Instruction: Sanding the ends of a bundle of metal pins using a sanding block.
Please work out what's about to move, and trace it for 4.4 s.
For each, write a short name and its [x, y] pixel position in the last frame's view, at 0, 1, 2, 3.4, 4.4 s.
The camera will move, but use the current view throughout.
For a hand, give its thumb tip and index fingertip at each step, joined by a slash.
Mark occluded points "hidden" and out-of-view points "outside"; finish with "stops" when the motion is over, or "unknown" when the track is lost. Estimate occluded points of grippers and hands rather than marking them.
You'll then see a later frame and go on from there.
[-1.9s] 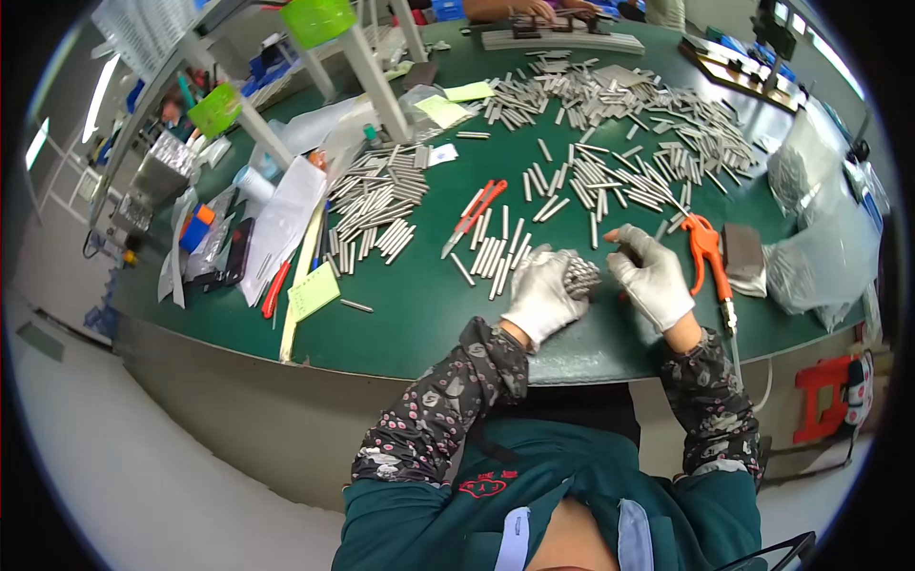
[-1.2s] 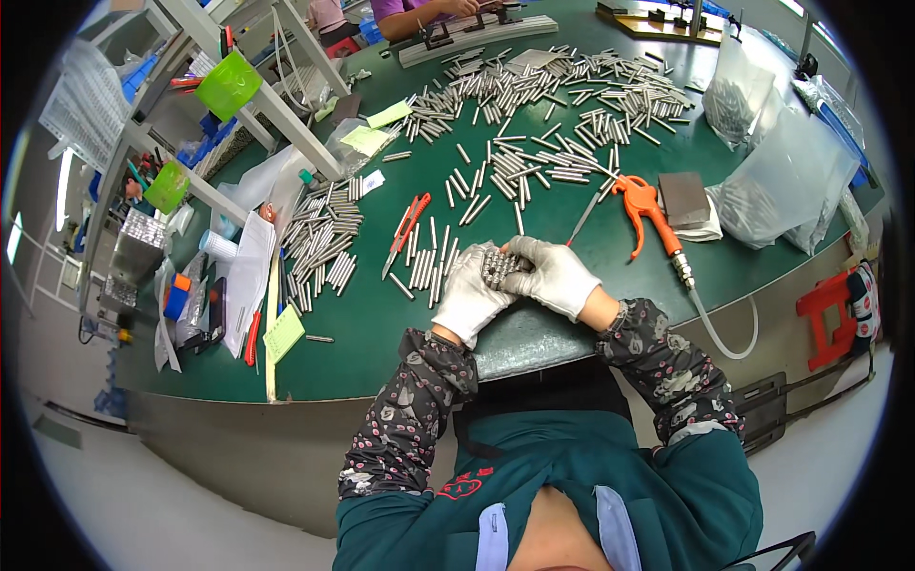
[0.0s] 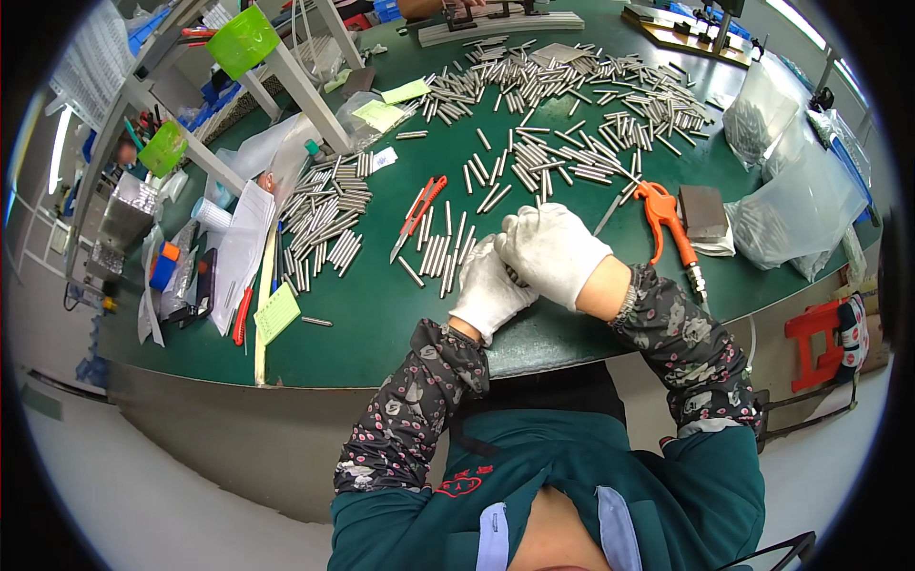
left hand: [536, 279]/[520, 253] [540, 286]/[547, 252] [531, 290]/[515, 244] [533, 294]/[512, 233] [535, 287]/[521, 237]
right hand: [520, 259]/[519, 249] [366, 243]/[365, 241] [527, 278]/[523, 248] [513, 280]/[512, 247] [519, 280]/[515, 248]

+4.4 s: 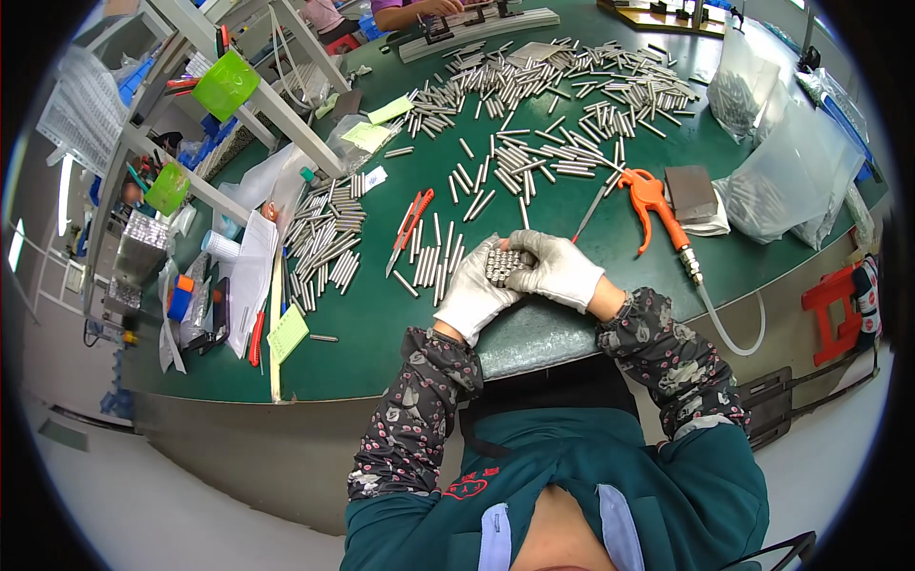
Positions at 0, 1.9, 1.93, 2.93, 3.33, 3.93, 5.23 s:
bundle of metal pins: [503, 266] hidden hidden [503, 272] [508, 267] [490, 276] [526, 421]
brown sanding block: [691, 191] [691, 191] [691, 191] [681, 175] [691, 173] [683, 159] hidden
orange air blow gun: [649, 197] [649, 197] [649, 197] [649, 197] [649, 197] [649, 197] [637, 405]
white cloth: [708, 221] [708, 221] [708, 221] [708, 221] [708, 221] [680, 191] [699, 214]
left hand: [528, 287]/[510, 240] [537, 279]/[532, 249] [532, 281]/[527, 249] [519, 292]/[508, 259] [522, 290]/[511, 258] [511, 290]/[497, 250] [533, 431]/[531, 406]
right hand: [510, 282]/[504, 251] [397, 271]/[396, 267] [381, 266]/[382, 264] [683, 179]/[683, 166] [680, 191]/[697, 171] [657, 216]/[676, 196] [649, 428]/[648, 419]

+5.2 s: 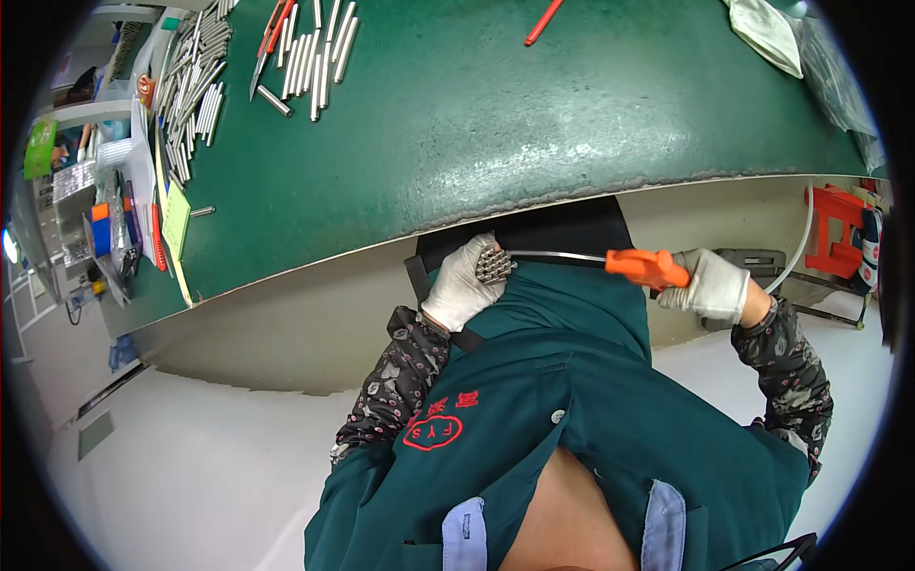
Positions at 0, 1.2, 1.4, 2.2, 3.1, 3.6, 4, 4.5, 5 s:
orange air blow gun: [646, 267] [629, 253] [631, 251] [641, 258] [628, 247] [640, 264] [638, 247] [639, 252] [631, 252]
right hand: [658, 301]/[655, 284] [642, 281]/[659, 261] [646, 280]/[663, 261] [650, 288]/[668, 270] [639, 286]/[656, 263] [650, 295]/[671, 276] [649, 278]/[667, 262] stops

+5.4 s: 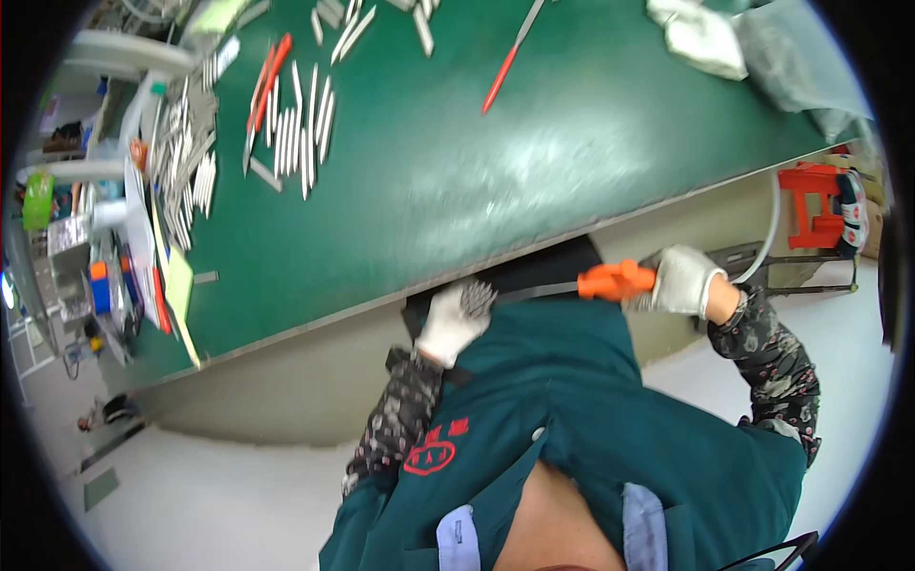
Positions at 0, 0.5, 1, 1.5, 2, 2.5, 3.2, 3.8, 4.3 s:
bundle of metal pins: [476, 298] [464, 299] [469, 311] [429, 153] [414, 150] [415, 143] [416, 130] [416, 132] [414, 148]
orange air blow gun: [618, 281] [676, 21] [639, 14] stops
left hand: [483, 311]/[483, 301] [475, 313]/[473, 291] [498, 326]/[493, 281] [474, 174]/[444, 118] [466, 180]/[432, 103] [465, 175]/[425, 89] [416, 126]/[399, 70] [431, 129]/[392, 70] [465, 170]/[399, 70]
right hand: [633, 313]/[641, 290] [692, 57]/[691, 43] [657, 54]/[663, 19] [443, 183]/[433, 127] [429, 177]/[421, 123] [428, 172]/[426, 122] [427, 158]/[422, 112] [429, 158]/[422, 118] [434, 180]/[425, 131]

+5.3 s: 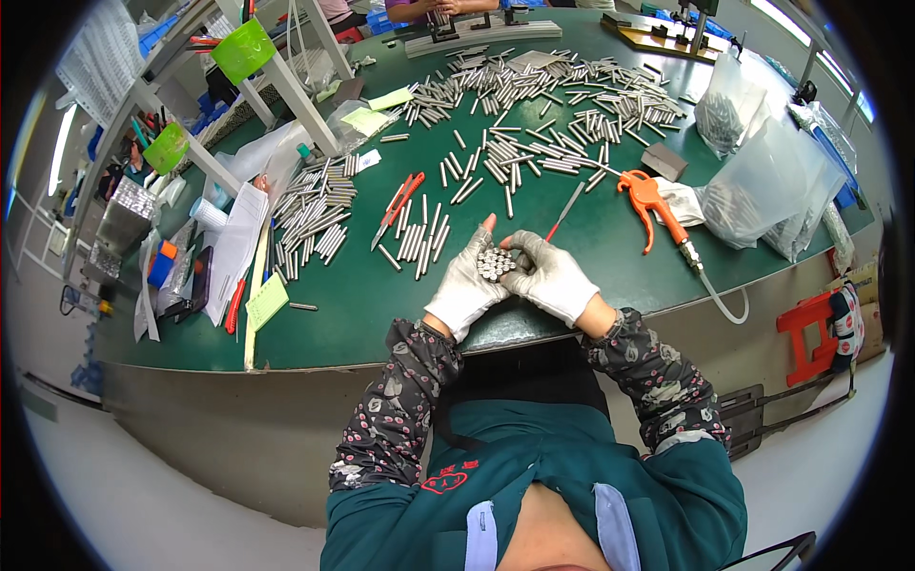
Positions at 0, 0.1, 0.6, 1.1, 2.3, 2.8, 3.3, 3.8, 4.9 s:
bundle of metal pins: [496, 264] [496, 265] [498, 265] [515, 269] [498, 269] [495, 264] [491, 266] [491, 273] [491, 278]
left hand: [521, 282]/[496, 215] [521, 283]/[497, 216] [523, 279]/[500, 218] [526, 286]/[517, 249] [523, 293]/[507, 227] [519, 290]/[489, 223] [519, 290]/[500, 229] [515, 301]/[508, 248] [506, 300]/[499, 270]
right hand: [505, 280]/[504, 252] [513, 280]/[511, 252] [514, 276]/[508, 265] [424, 233]/[411, 229] [504, 287]/[496, 255] [502, 280]/[492, 247] [499, 282]/[490, 253] [502, 293]/[492, 257] [619, 158]/[635, 133]

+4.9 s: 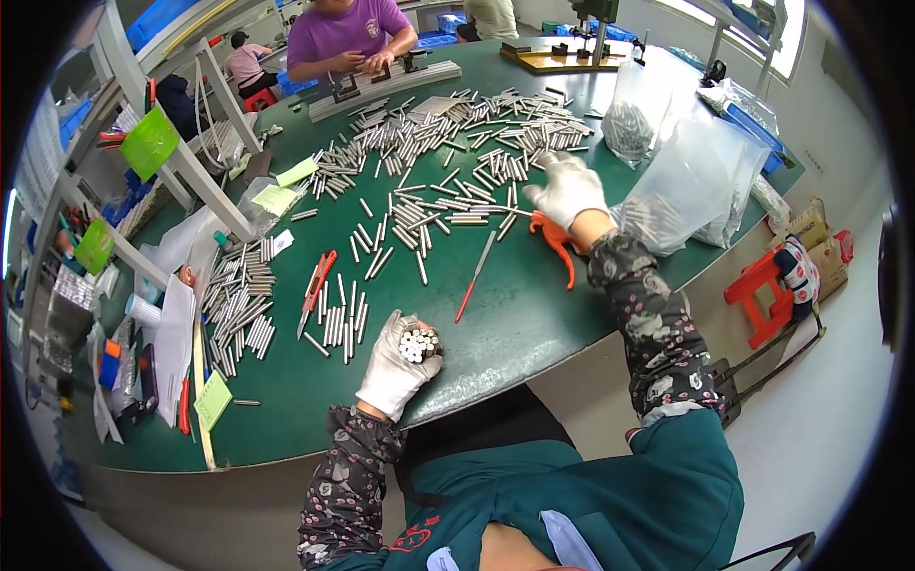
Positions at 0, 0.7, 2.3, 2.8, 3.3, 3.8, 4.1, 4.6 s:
brown sanding block: hidden [499, 319] [439, 342] [437, 330] [441, 318] [486, 293] [513, 283] [513, 283]
left hand: [438, 362]/[425, 335] [440, 360]/[426, 326] [446, 352]/[441, 321] [446, 351]/[444, 328] [447, 354]/[443, 328] [445, 353]/[441, 334] [446, 352]/[445, 336] [445, 351]/[439, 328]
right hand: [526, 196]/[540, 167] [535, 327]/[486, 298] [469, 348]/[430, 311] [464, 341]/[430, 303] [467, 334]/[437, 293] [493, 305]/[480, 274] [434, 321]/[434, 313] [435, 313]/[437, 305]

